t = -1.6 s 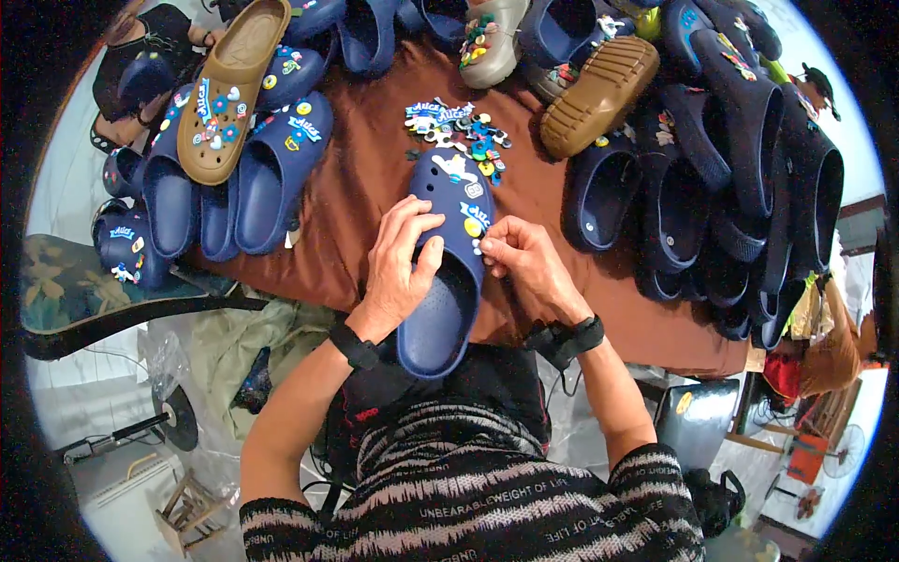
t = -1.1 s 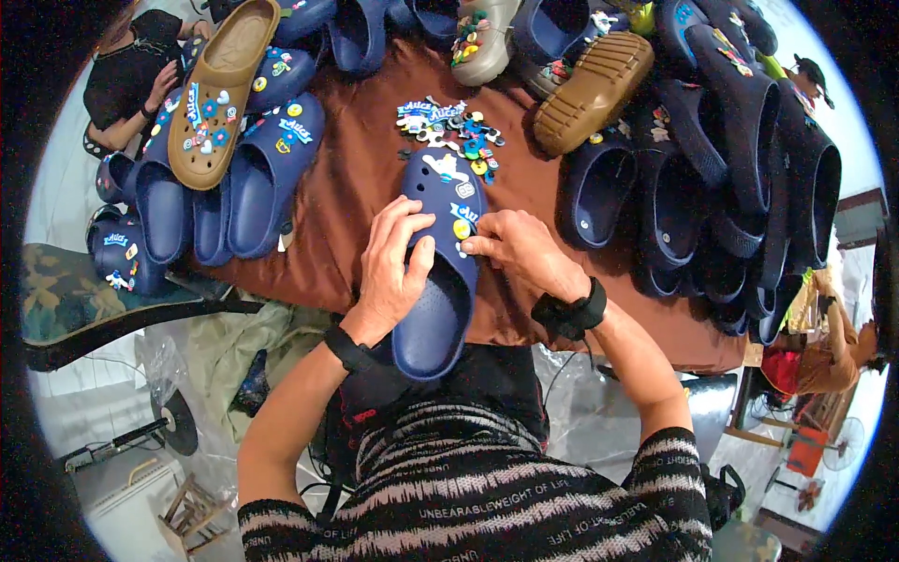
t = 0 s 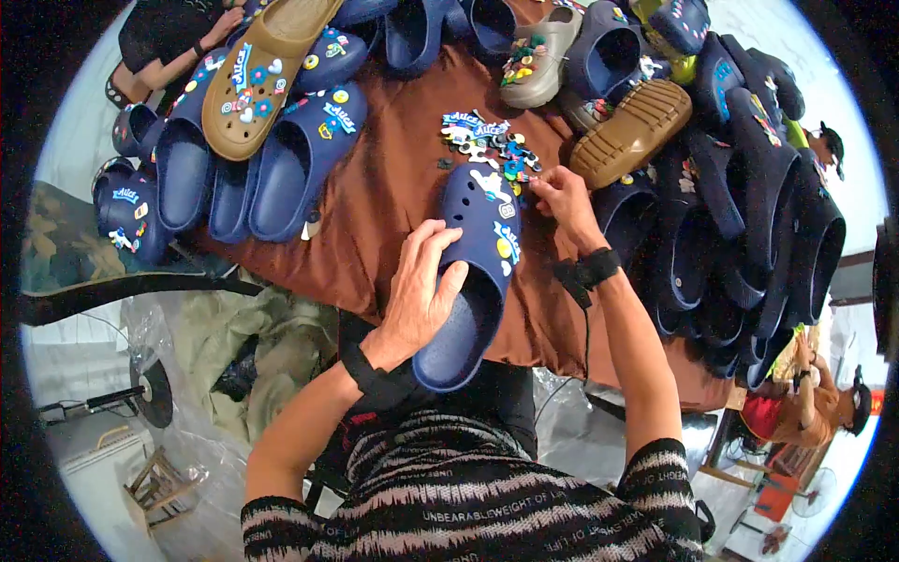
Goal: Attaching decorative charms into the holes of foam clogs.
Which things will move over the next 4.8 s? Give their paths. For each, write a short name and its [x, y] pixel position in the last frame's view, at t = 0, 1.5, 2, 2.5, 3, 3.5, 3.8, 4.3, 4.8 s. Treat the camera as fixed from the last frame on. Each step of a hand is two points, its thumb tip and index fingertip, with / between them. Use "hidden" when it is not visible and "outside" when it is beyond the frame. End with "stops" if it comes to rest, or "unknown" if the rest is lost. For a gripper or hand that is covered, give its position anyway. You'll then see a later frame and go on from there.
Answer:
blue flower charm: hidden hidden hidden hidden hidden [514, 156] [509, 152] [470, 190] [472, 190]
left hand: [463, 267]/[454, 232] [446, 269]/[432, 228] [445, 265]/[434, 227] [440, 270]/[435, 231] [444, 268]/[437, 231] stops
right hand: [530, 180]/[536, 186] [451, 218]/[461, 212] [452, 223]/[480, 199] [514, 181]/[521, 182] [505, 172]/[522, 163] [523, 162]/[524, 161] [515, 149]/[512, 154] [476, 185]/[480, 179] [479, 174]/[482, 178]

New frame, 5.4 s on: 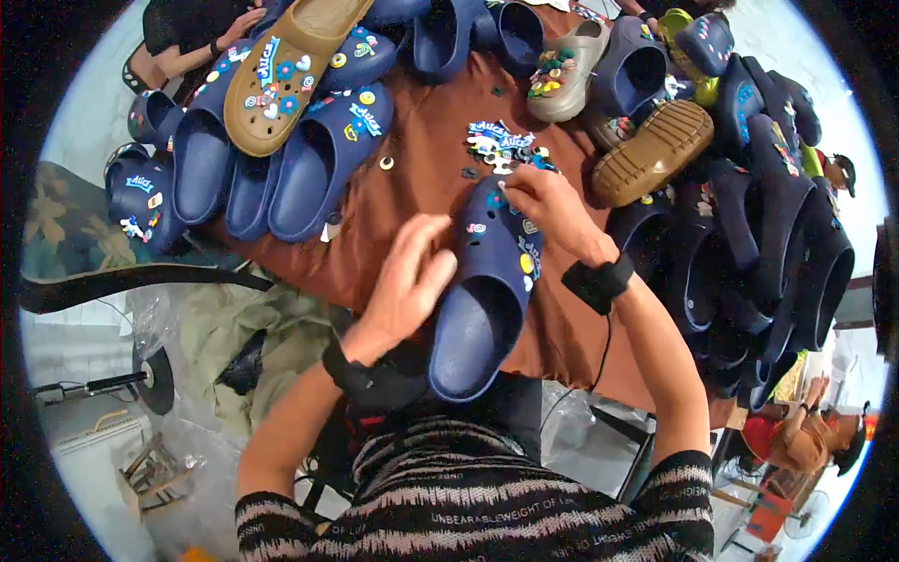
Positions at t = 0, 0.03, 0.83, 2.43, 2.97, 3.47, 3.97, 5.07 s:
square black and white charm: hidden hidden hidden [547, 206] [519, 225] [524, 211] [491, 213] [486, 214]
left hand: [447, 255]/[441, 219] [438, 239]/[433, 205] [476, 133]/[483, 116] [452, 243]/[459, 221] [465, 277]/[461, 240] [465, 280]/[461, 243] [465, 282]/[464, 244] [457, 279]/[457, 242]
right hand: [506, 196]/[511, 190] [507, 195]/[513, 190] [537, 217]/[539, 216] [537, 210]/[532, 197] [521, 228]/[517, 227] [519, 211]/[524, 229] [496, 209]/[513, 217] [532, 204]/[531, 194]

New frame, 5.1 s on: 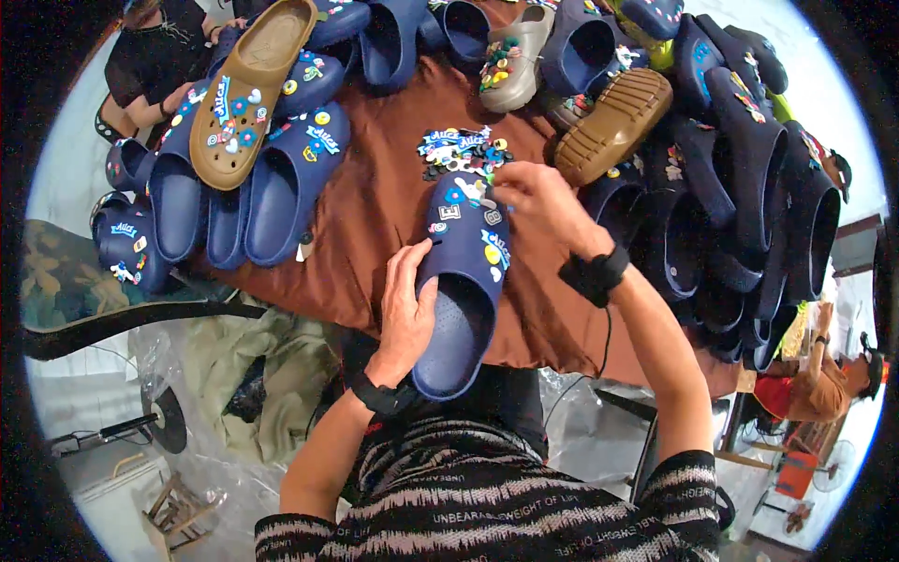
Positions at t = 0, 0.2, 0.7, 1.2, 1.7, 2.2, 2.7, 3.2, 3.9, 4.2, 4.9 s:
round yellow charm: hidden hidden hidden hidden hidden hidden hidden [502, 183] [494, 171] [456, 189] hidden
right hand: [496, 195]/[494, 186] [445, 215]/[449, 209] [435, 214]/[445, 210] [515, 213]/[517, 199] [518, 199]/[512, 201] [510, 170]/[504, 180] [499, 199]/[497, 181] [510, 178]/[498, 182] [495, 173]/[493, 180] [453, 191]/[456, 194] [498, 186]/[494, 173]

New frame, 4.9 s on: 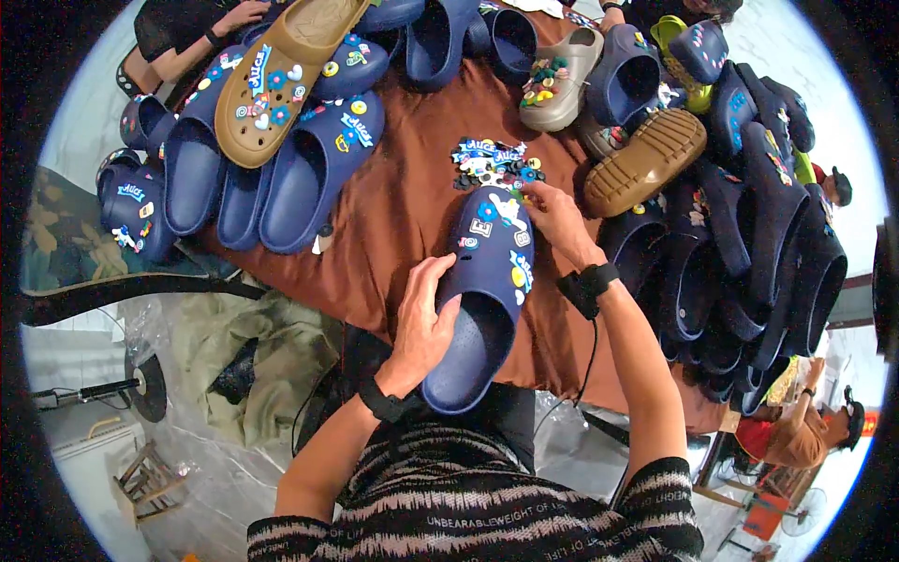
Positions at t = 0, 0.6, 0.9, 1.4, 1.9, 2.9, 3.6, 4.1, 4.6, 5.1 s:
navy clog with charms: [480, 296] [478, 298] [480, 297] [482, 298] [476, 300] [475, 303] [488, 299] [479, 299] [482, 263] [479, 292]
round green charm: [515, 185] [515, 185] [515, 185] [520, 176] [488, 223] [467, 259] [461, 246] stops
left hand: [453, 296]/[451, 257] [451, 300]/[448, 258] [452, 299]/[449, 257] [453, 300]/[452, 256] [453, 296]/[449, 256] [454, 297]/[451, 254] [464, 293]/[480, 256] [445, 284]/[468, 243] [622, 518]/[673, 452] outside/[705, 558]
right hand: [524, 204]/[522, 190] [521, 194]/[524, 180] [522, 188]/[517, 172] [524, 180]/[526, 172] [492, 213]/[497, 227] [465, 251]/[505, 254] [498, 348]/[535, 346] [477, 343]/[501, 351] [482, 353]/[501, 347] [490, 342]/[498, 339]

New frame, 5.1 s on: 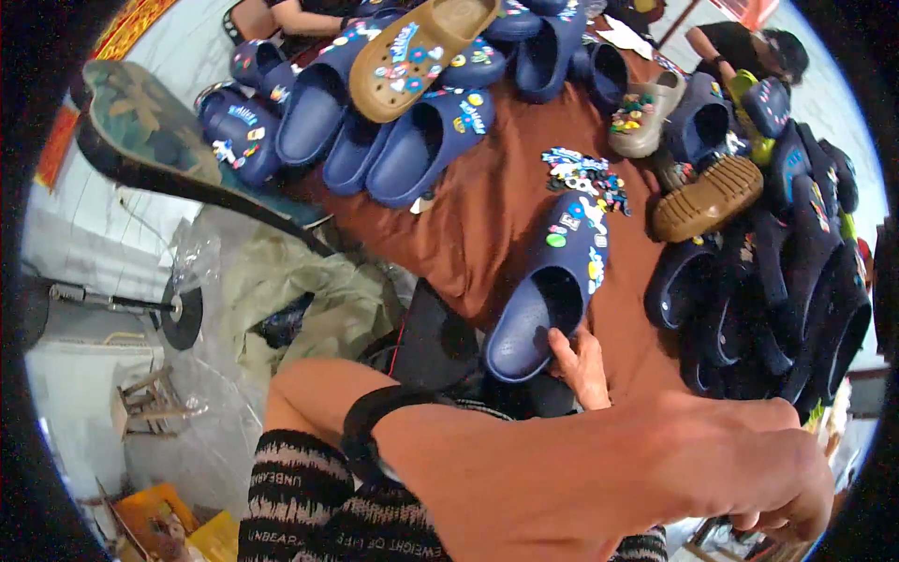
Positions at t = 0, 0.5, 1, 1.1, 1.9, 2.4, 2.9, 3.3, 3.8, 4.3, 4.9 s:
navy clog with charms: [552, 285] [555, 280] [529, 264] [522, 264] [280, 60] [290, 74] [297, 55] stops
tan clog with charms: [419, 53] [419, 53] [419, 53] [419, 53] [419, 53] [419, 53] [419, 53] [439, 50] outside [396, 63] [390, 84]
navy clog with charms: [427, 146] [427, 146] [427, 146] [427, 146] [427, 146] [427, 146] [434, 147] [441, 151] [442, 157] [450, 160] [462, 198]
left hand: [699, 540]/[761, 460] [548, 303]/[555, 261] [501, 323]/[486, 270] [484, 321]/[476, 269] [249, 87]/[245, 72] [258, 91]/[262, 69] [373, 73]/[383, 49] [442, 69]/[462, 38] outside [391, 30]/[398, 33] [410, 109]/[382, 77]
right hand: [552, 332]/[557, 335] [560, 334]/[559, 326] [551, 311]/[552, 317] [541, 309]/[545, 319] [477, 299]/[479, 302] [474, 273]/[478, 270] [416, 169]/[456, 171] [449, 167]/[473, 169] [449, 178]/[473, 174] [462, 184]/[484, 181] [489, 230]/[512, 203]

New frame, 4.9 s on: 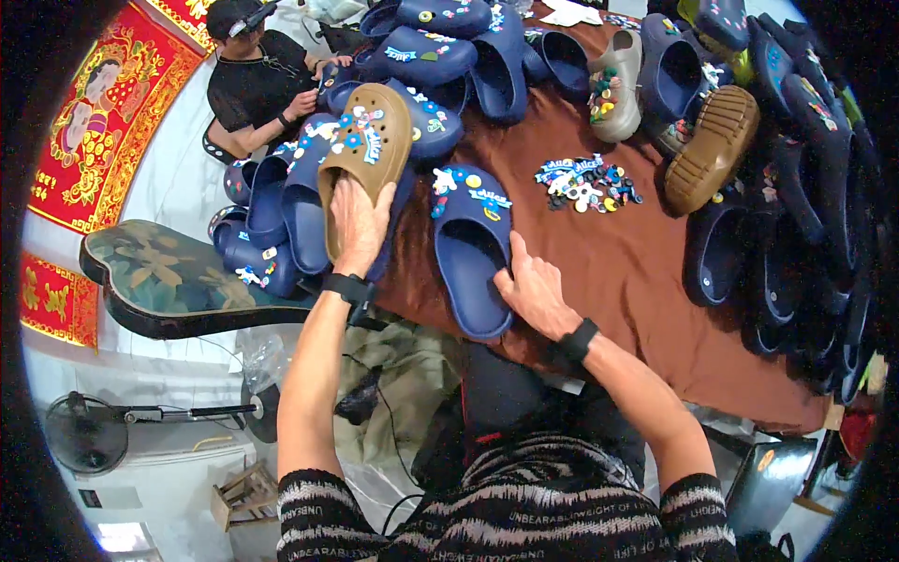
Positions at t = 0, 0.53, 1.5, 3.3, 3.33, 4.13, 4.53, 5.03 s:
tan clog with charms: [365, 169] [345, 158] [350, 178] [352, 161] [352, 162] [349, 171] stops
navy clog with charms: [472, 250] [517, 272] [520, 268] [520, 268] [520, 268] [536, 291] [576, 304] [583, 296]
navy clog with charms: [431, 125] [431, 125] [431, 125] [423, 206] stops
left hand: [392, 185]/[355, 165] [374, 174]/[346, 165] [364, 229]/[342, 218] [353, 195]/[340, 189] [351, 196]/[338, 187] [502, 303]/[495, 256] [558, 303]/[545, 262] [526, 289]/[523, 277]
right hand: [506, 272]/[520, 236] [555, 302]/[565, 258] [542, 226]/[553, 222] [459, 151]/[468, 137] [461, 151]/[470, 138] [574, 326]/[573, 318] [620, 284]/[626, 266] [640, 282]/[631, 287]

